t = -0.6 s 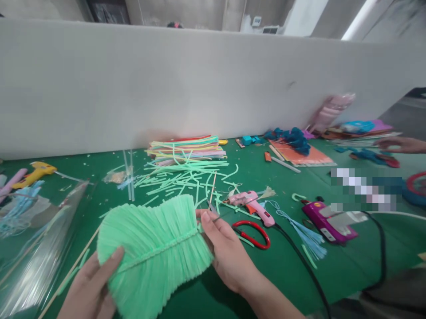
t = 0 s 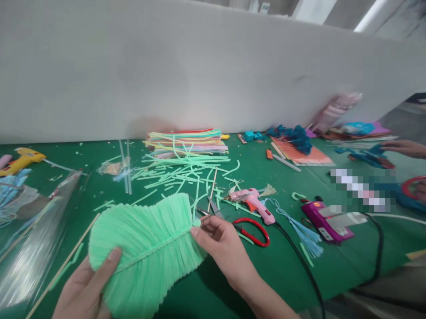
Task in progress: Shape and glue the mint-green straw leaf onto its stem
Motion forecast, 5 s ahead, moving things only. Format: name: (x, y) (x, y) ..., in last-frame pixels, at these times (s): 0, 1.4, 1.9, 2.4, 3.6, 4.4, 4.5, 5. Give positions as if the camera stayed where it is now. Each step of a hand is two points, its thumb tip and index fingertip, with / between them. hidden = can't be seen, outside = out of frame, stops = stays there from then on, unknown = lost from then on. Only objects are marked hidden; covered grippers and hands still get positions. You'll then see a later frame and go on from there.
mint-green leaf: (148, 252) hidden hidden hidden (137, 268) (137, 268) (137, 268) (151, 284)
mint-green pipe cleaner strip: (141, 199) (141, 199) (141, 199) (141, 199) (141, 199) (136, 210) (142, 220) (169, 240)

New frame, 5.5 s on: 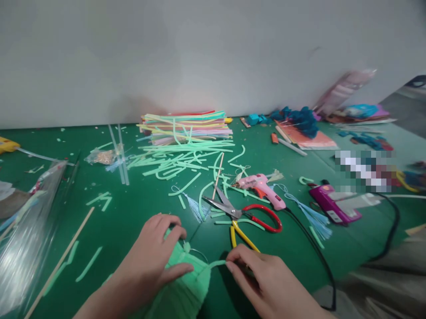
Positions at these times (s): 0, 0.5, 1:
mint-green leaf: (180, 285) (155, 283) (162, 288)
mint-green pipe cleaner strip: (217, 263) (204, 242) (186, 237)
left hand: (192, 266)/(185, 242) (167, 237)/(156, 246) (168, 220)/(172, 228)
right hand: (231, 261)/(227, 268) (222, 243)/(215, 244) (199, 245)/(187, 244)

